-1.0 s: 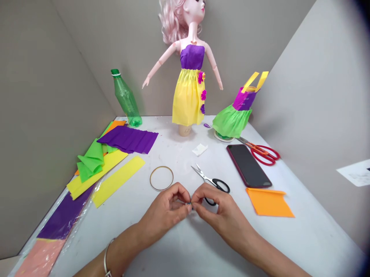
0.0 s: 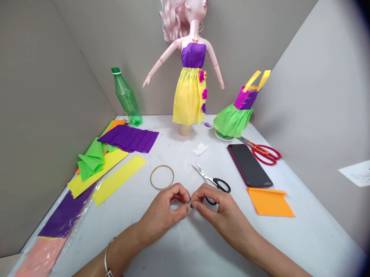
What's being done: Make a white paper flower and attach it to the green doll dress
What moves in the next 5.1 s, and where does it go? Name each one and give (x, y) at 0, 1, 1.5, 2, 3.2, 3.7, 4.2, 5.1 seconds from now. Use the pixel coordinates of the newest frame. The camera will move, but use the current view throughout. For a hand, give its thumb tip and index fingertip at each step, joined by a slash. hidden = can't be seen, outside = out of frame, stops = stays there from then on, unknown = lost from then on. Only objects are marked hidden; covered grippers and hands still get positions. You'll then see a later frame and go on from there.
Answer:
thin tape roll ring: (162, 177) (162, 177) (162, 177) (162, 177) (162, 177) (162, 177) (163, 176) (181, 179)
left hand: (191, 206)/(188, 204) (194, 205)/(189, 204) (189, 202)/(191, 204) (187, 200)/(191, 202) (191, 204)/(188, 204) (158, 190)/(163, 188) (163, 188)/(168, 190) (181, 196)/(185, 184)
right hand: (194, 201)/(192, 207) (196, 203)/(196, 209) (197, 199)/(197, 205) (198, 202)/(196, 207) (195, 204)/(194, 208) (193, 200)/(193, 205) (192, 202)/(191, 204) (200, 194)/(197, 190)

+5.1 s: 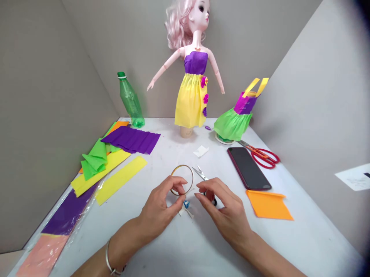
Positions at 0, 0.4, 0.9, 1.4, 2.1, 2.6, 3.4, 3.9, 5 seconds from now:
thin tape roll ring: (182, 179) (182, 180) (178, 177) (175, 171) (173, 173) (179, 175) (168, 171) stops
black-handled scissors: (203, 176) (203, 176) (203, 176) (207, 181) (206, 173) (193, 188) (193, 187) (188, 190) (200, 178)
left hand: (182, 196)/(186, 184) (183, 198)/(189, 189) (179, 188)/(183, 175) (173, 180)/(174, 175) (171, 176)/(169, 166) (178, 183)/(174, 170) (166, 177)/(169, 170) (174, 186)/(178, 184) (174, 182)/(172, 185)
right hand: (200, 194)/(198, 191) (200, 194)/(199, 200) (203, 190)/(197, 188) (213, 193)/(210, 184) (211, 183)/(206, 168) (202, 202)/(193, 181) (202, 192)/(193, 181) (198, 195)/(189, 186) (190, 209)/(192, 215)

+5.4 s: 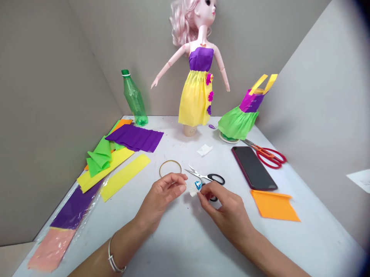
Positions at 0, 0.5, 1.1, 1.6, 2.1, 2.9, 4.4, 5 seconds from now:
left hand: (186, 186)/(184, 188) (193, 194)/(190, 196) (193, 191)/(189, 192) (191, 189)/(188, 192) (189, 187)/(187, 190) (192, 191)/(189, 193) stops
right hand: (203, 194)/(204, 199) (200, 191)/(208, 197) (197, 193)/(206, 199) (197, 196)/(204, 199) stops

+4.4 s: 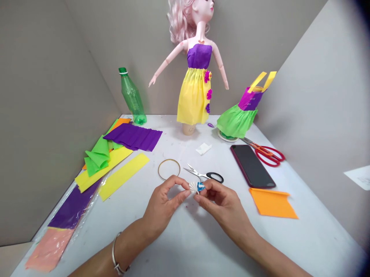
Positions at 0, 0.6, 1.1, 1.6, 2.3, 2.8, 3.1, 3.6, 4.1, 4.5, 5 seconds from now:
left hand: (190, 190)/(188, 192) (191, 191)/(188, 193) (191, 191)/(189, 193) (192, 191)/(189, 193) (192, 191)/(189, 194) (189, 195)/(192, 194) (189, 196)/(195, 195) (188, 195)/(194, 193) (187, 188)/(188, 187) (192, 194)/(188, 180) (192, 194)/(189, 180)

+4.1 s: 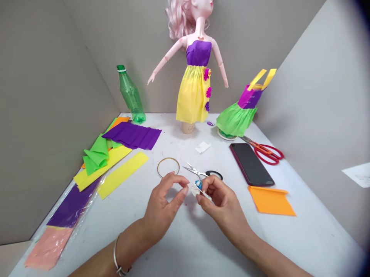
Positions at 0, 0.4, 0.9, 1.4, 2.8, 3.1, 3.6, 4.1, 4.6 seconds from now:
white paper flower with blue gem: (197, 187) (196, 188) (195, 190) (193, 192) (193, 190) (192, 191) (191, 186) stops
left hand: (186, 187)/(187, 185) (192, 192)/(187, 178) (191, 192)/(189, 178) (191, 193)/(192, 181) (189, 192)/(190, 180) (191, 192)/(190, 180) (189, 191)/(189, 179) (191, 192)/(189, 179) (185, 183)/(186, 176)
right hand: (199, 195)/(205, 194) (197, 196)/(204, 196) (196, 196)/(201, 196) (195, 198)/(199, 198) (193, 194)/(200, 195) (193, 194)/(200, 195) (195, 190)/(202, 192) (195, 189)/(202, 192) (194, 189)/(197, 190)

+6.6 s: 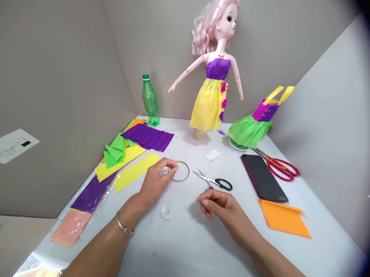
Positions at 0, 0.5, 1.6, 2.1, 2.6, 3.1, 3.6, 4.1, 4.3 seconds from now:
white paper flower with blue gem: (167, 212) hidden (219, 102) (207, 134) (202, 171) (200, 171) (201, 171) stops
left hand: (178, 169)/(179, 171) (172, 160)/(171, 162) (182, 171)/(180, 171) (180, 168)/(180, 171) (193, 186)/(194, 184) (191, 185)/(194, 186) (191, 184)/(193, 186) (188, 176)/(190, 180) (187, 179)/(189, 184)

